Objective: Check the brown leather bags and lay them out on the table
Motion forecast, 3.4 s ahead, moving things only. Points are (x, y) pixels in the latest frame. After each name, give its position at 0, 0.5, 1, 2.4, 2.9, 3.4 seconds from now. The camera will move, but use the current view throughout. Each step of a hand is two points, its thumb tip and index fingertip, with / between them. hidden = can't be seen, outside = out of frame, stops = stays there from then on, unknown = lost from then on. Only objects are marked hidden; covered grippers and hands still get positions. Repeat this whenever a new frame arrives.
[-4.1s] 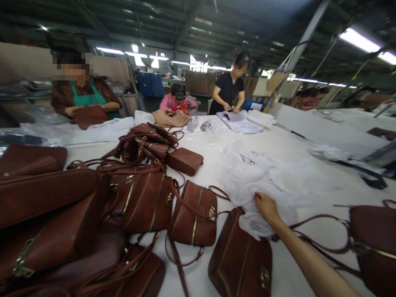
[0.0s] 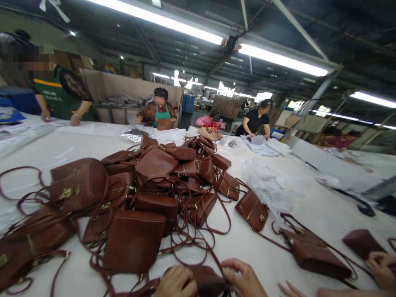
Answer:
brown leather bag: (204, 279) outside outside outside (190, 295) outside
left hand: (193, 283)/(191, 288) outside outside unknown
right hand: (224, 267)/(221, 266) (221, 289)/(216, 287) (219, 296)/outside outside outside outside/(236, 275)

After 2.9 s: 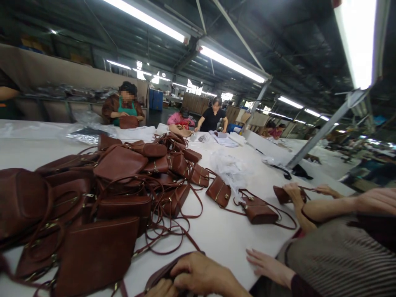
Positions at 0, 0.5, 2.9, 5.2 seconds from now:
brown leather bag: (166, 276) (189, 278) hidden hidden
right hand: (181, 283)/(171, 281) (212, 266)/(206, 247) (192, 290)/(182, 276) (225, 198)/(223, 203)

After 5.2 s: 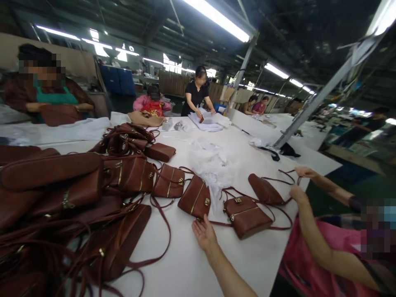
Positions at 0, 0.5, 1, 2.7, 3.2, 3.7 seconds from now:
brown leather bag: (196, 198) (199, 200) outside hidden outside outside
brown leather bag: (246, 217) (246, 217) (246, 217) (227, 206) (243, 192) (237, 195)
right hand: (204, 212)/(202, 220) (208, 210)/(209, 213) outside (218, 227)/(217, 218) (248, 182)/(246, 179) outside

